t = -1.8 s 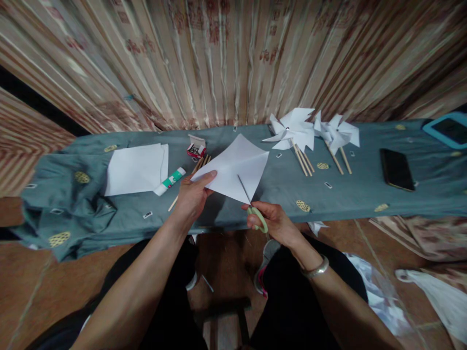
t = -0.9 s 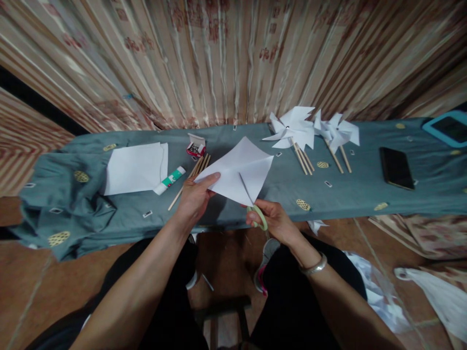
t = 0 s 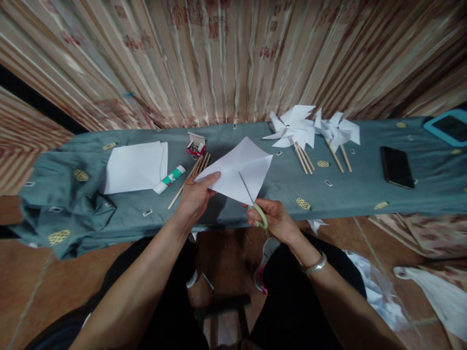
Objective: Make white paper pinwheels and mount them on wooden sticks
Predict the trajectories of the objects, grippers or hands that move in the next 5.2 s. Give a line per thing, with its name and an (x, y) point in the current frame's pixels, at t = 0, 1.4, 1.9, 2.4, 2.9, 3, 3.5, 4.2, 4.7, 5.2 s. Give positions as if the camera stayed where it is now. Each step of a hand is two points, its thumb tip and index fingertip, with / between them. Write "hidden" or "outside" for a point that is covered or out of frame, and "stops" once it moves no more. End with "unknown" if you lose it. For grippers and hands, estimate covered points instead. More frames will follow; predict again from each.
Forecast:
creased white paper square: (239, 169) (246, 180) (234, 163) (212, 151) (216, 145) (218, 145) (222, 148) stops
green-handled scissors: (253, 202) (282, 177) (257, 168) (250, 184) (239, 213) (240, 212) (241, 211) (240, 208) stops
left hand: (224, 173)/(218, 170) (211, 171)/(223, 173) (244, 185)/(237, 173) (218, 168)/(205, 155) (223, 164)/(209, 151) (224, 164)/(212, 153) (227, 166)/(214, 155) (229, 167)/(218, 157) (227, 167)/(216, 157) (227, 166)/(214, 156)
right hand: (246, 212)/(246, 214) (262, 190)/(267, 179) (244, 176)/(251, 165) (234, 199)/(237, 187) (230, 223)/(226, 218) (231, 222)/(227, 216) stops

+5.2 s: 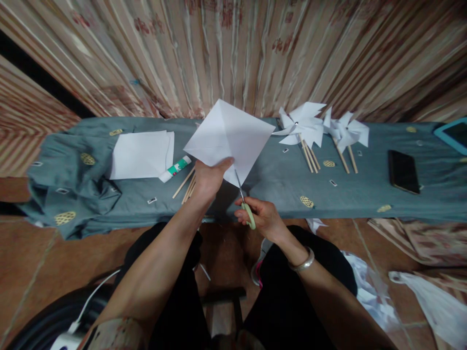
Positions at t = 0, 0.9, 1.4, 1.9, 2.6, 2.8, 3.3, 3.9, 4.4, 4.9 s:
creased white paper square: (228, 141) (235, 147) (235, 147) (237, 150) (240, 153) (240, 153) (241, 155) (242, 156) (241, 157) (218, 147)
green-handled scissors: (243, 199) (246, 196) (246, 196) (248, 196) (248, 194) (248, 194) (249, 193) (250, 193) (249, 195) (265, 201)
left hand: (234, 158)/(221, 148) (234, 165)/(229, 156) (235, 166)/(229, 158) (237, 168)/(231, 160) (239, 171)/(234, 164) (240, 171)/(234, 165) (242, 174)/(237, 169) (242, 175)/(237, 170) (240, 174)/(236, 168) (217, 165)/(213, 160)
right hand: (234, 211)/(233, 208) (237, 209)/(235, 203) (236, 208)/(234, 202) (237, 208)/(234, 201) (238, 205)/(240, 207) (238, 203)/(239, 207) (238, 203)/(242, 208) (238, 202)/(242, 207) (237, 204)/(239, 207) (259, 210)/(255, 209)

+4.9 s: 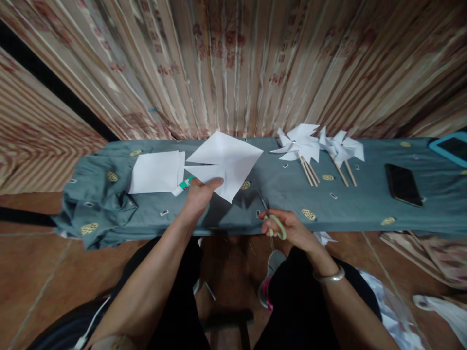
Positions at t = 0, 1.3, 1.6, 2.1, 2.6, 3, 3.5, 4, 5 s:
creased white paper square: (225, 164) (265, 177) (252, 180) (226, 158) (235, 163) (236, 165) (235, 165) (235, 167) (239, 169)
green-handled scissors: (268, 213) (299, 182) (284, 183) (258, 207) (255, 211) (255, 210) stops
left hand: (224, 180)/(221, 176) (257, 197)/(253, 193) (257, 191)/(248, 182) (230, 174)/(224, 163) (238, 179)/(229, 166) (239, 181)/(230, 167) (238, 180)/(229, 168) (238, 179)/(229, 167) (240, 182)/(233, 173)
right hand: (262, 221)/(259, 220) (280, 181)/(283, 179) (271, 179)/(270, 180) (257, 222)/(246, 218) (248, 223)/(244, 219) (247, 223)/(243, 219) (245, 223)/(242, 219) stops

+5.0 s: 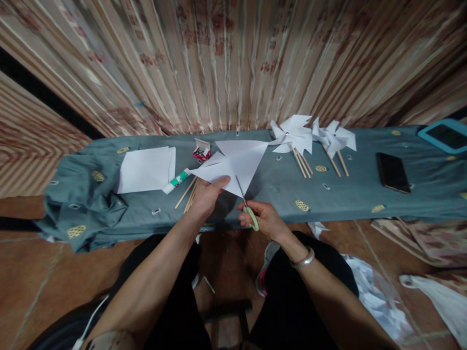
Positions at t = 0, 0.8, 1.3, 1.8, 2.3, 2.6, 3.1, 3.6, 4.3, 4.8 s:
creased white paper square: (230, 163) (235, 169) (236, 169) (240, 174) (239, 174) (239, 174) (239, 175) (238, 179) (220, 171) (240, 193)
green-handled scissors: (245, 202) (247, 202) (248, 200) (250, 200) (250, 201) (249, 200) (249, 200) (249, 200) (264, 210) (285, 180)
left hand: (232, 177)/(225, 168) (236, 181)/(231, 175) (238, 183)/(233, 175) (241, 185)/(234, 176) (241, 184)/(234, 176) (240, 185)/(234, 179) (241, 186)/(234, 179) (240, 186)/(234, 180) (224, 176)/(218, 168) (241, 198)/(237, 190)
right hand: (236, 218)/(237, 212) (236, 215)/(238, 210) (236, 213)/(240, 212) (238, 211)/(241, 213) (238, 212)/(248, 215) (238, 212)/(247, 216) (238, 211)/(246, 216) (238, 211)/(247, 216) (259, 216)/(254, 213) (270, 189)/(280, 172)

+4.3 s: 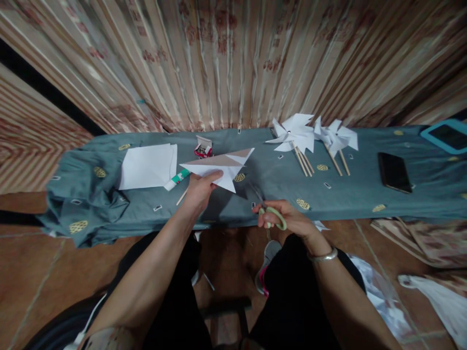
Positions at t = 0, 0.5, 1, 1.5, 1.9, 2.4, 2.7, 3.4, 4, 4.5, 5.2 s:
creased white paper square: (222, 168) (241, 190) (259, 175) (244, 171) (241, 167) (231, 157) (224, 150) (232, 154) stops
green-handled scissors: (265, 207) (286, 178) (296, 172) (280, 168) (274, 175) (268, 185) (246, 210) (245, 206) stops
left hand: (226, 173)/(219, 165) (243, 195)/(239, 187) (238, 176)/(238, 173) (250, 185)/(241, 178) (248, 182)/(240, 176) (238, 171)/(227, 159) (232, 165)/(220, 154) (237, 169)/(225, 155) (238, 169)/(224, 154) (236, 168)/(225, 156) (237, 172)/(227, 158)
right hand: (260, 213)/(255, 210) (272, 187)/(282, 170) (276, 179)/(282, 173) (260, 176)/(266, 172) (256, 182)/(262, 179) (252, 196)/(254, 189) (237, 224)/(236, 215) (236, 214)/(233, 213) stops

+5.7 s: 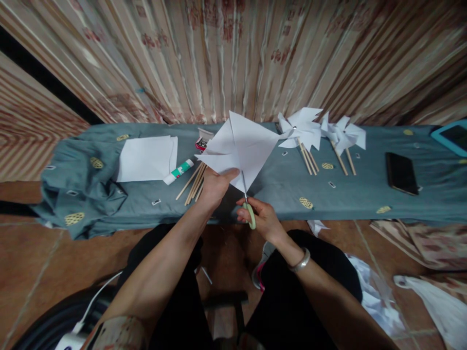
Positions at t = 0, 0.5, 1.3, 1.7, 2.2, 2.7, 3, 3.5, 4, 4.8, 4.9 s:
creased white paper square: (237, 152) (240, 156) (241, 159) (242, 159) (242, 158) (244, 160) (244, 160) (245, 161) (243, 163) (234, 168) (242, 170)
green-handled scissors: (247, 200) (248, 199) (248, 199) (249, 196) (250, 197) (251, 196) (251, 197) (251, 196) (250, 197) (289, 194) (291, 188)
left hand: (240, 170)/(233, 160) (242, 172)/(236, 164) (244, 176)/(237, 169) (246, 177)/(240, 172) (245, 177)/(239, 172) (248, 179)/(241, 178) (247, 179)/(241, 176) (248, 181)/(242, 178) (248, 181)/(241, 179) (242, 184)/(233, 173) (247, 188)/(239, 177)
right hand: (236, 210)/(236, 206) (237, 209)/(237, 206) (238, 207)/(238, 206) (238, 207)/(241, 209) (238, 206)/(246, 210) (239, 205)/(244, 208) (239, 205)/(243, 209) (239, 204)/(243, 209) (238, 206)/(243, 210) (285, 205)/(292, 193) (289, 198)/(297, 187)

